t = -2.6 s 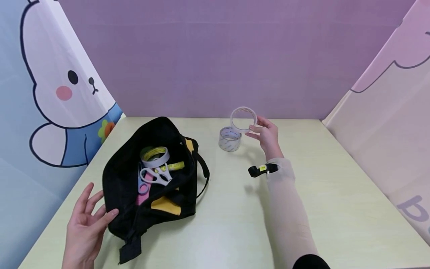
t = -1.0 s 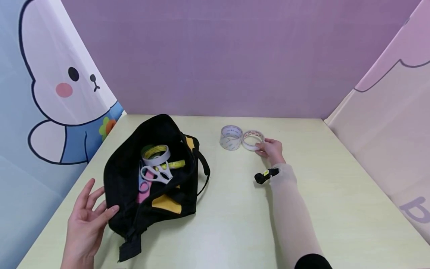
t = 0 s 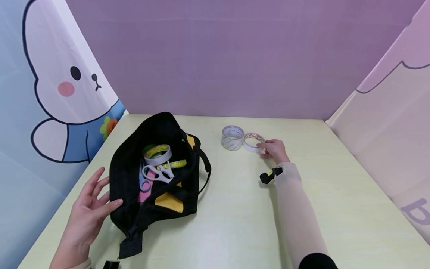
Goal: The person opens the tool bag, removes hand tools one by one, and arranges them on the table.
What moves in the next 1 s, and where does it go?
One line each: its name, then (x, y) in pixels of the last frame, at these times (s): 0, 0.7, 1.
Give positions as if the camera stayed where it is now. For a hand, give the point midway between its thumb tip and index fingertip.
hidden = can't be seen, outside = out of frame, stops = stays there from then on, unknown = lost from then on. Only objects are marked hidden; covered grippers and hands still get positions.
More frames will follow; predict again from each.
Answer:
right hand: (259, 144) (246, 130) (226, 123)

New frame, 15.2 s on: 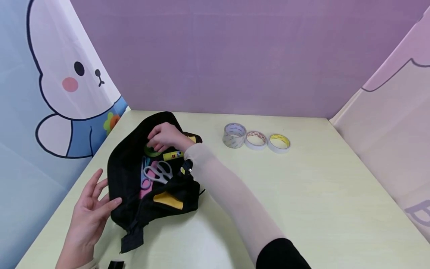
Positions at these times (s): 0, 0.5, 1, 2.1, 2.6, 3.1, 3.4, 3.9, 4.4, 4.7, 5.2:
white-handled scissors: (159, 173) (159, 173) (160, 176) (159, 178) (158, 174) (157, 170) (155, 165) (153, 158) (153, 149) (156, 146) (169, 129)
right hand: (146, 143) (152, 165) (156, 169) (155, 169) (152, 163) (150, 153) (148, 145) (147, 133) (151, 121) (155, 116) (177, 100)

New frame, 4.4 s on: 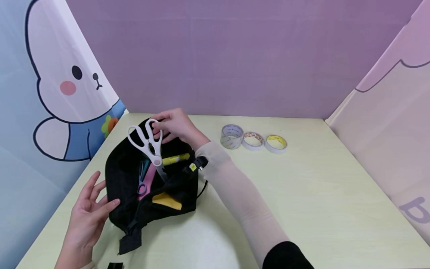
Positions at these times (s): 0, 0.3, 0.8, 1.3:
white-handled scissors: (151, 150) (153, 147) (166, 131) (193, 124)
right hand: (149, 122) (153, 118) (175, 102) (205, 97)

